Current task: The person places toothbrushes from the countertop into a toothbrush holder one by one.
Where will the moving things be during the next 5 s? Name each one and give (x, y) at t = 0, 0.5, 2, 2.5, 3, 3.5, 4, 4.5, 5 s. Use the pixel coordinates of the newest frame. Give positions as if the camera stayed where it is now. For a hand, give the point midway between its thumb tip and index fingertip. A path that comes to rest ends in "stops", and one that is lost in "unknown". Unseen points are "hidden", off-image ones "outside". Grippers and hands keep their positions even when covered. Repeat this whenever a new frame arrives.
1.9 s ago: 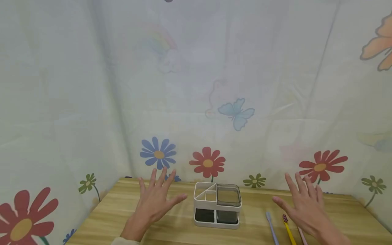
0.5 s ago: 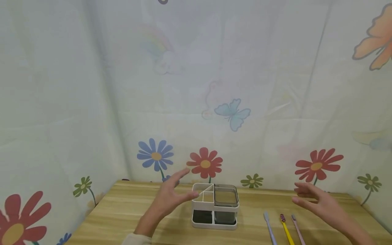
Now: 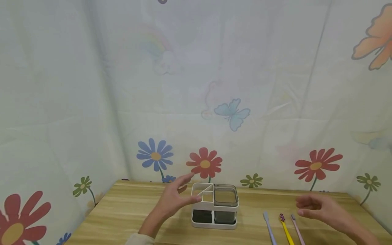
pink toothbrush: (299, 233) (299, 233) (300, 234) (303, 226) (299, 219) (288, 207) (268, 195) (247, 184) (234, 181)
right hand: (291, 203) (290, 215) (288, 223) (289, 212) (285, 198) (276, 185) (261, 171) (243, 163) (230, 160)

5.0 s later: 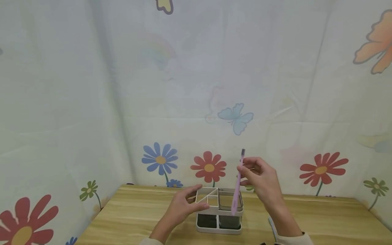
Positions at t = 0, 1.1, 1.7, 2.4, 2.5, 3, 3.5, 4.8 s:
pink toothbrush: (238, 183) (223, 174) (215, 183) (212, 194) (212, 195) (211, 197) stops
right hand: (234, 163) (224, 159) (211, 169) (205, 178) (205, 179) (205, 181) (204, 181) (207, 179)

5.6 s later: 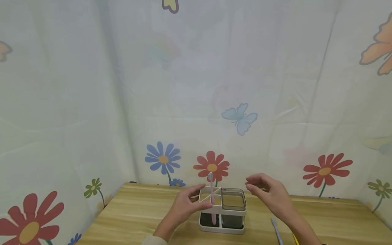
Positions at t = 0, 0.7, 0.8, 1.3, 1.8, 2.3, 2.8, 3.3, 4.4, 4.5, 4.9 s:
yellow toothbrush: (296, 240) (296, 240) (296, 240) (296, 240) (296, 240) (296, 240) (296, 240) (297, 240) (296, 233) (296, 231) (295, 226)
right hand: (241, 181) (267, 190) (269, 191) (277, 194) (282, 202) (284, 208) (287, 219) (285, 227) (283, 217) (282, 214) (282, 206)

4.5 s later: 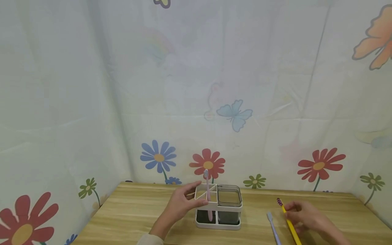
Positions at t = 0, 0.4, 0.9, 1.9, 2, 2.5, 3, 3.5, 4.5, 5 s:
yellow toothbrush: (290, 225) (290, 220) (288, 214) (272, 196) (269, 194) (251, 183) (235, 177) (226, 175) (218, 180) (216, 186)
right hand: (278, 209) (277, 201) (277, 194) (265, 175) (263, 173) (249, 164) (235, 159) (227, 157) (219, 164) (214, 168)

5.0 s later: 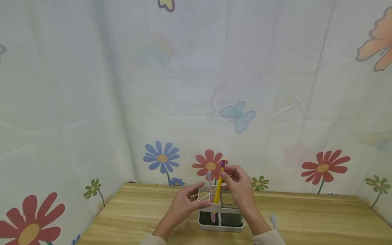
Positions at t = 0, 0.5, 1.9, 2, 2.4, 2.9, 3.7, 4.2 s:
yellow toothbrush: (219, 186) (217, 192) (218, 198) stops
right hand: (218, 169) (213, 174) (214, 180) (214, 180) (214, 181) (214, 181) (220, 176) (236, 173)

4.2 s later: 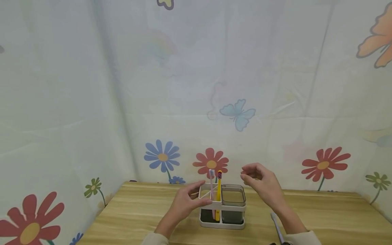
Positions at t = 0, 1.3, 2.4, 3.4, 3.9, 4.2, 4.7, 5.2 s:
light blue toothbrush: (279, 231) (279, 231) (281, 232) (284, 231) (284, 226) (283, 222) (282, 218) (279, 216)
right hand: (237, 171) (263, 194) (271, 217) (271, 218) (269, 211) (267, 205) (265, 198) (262, 195)

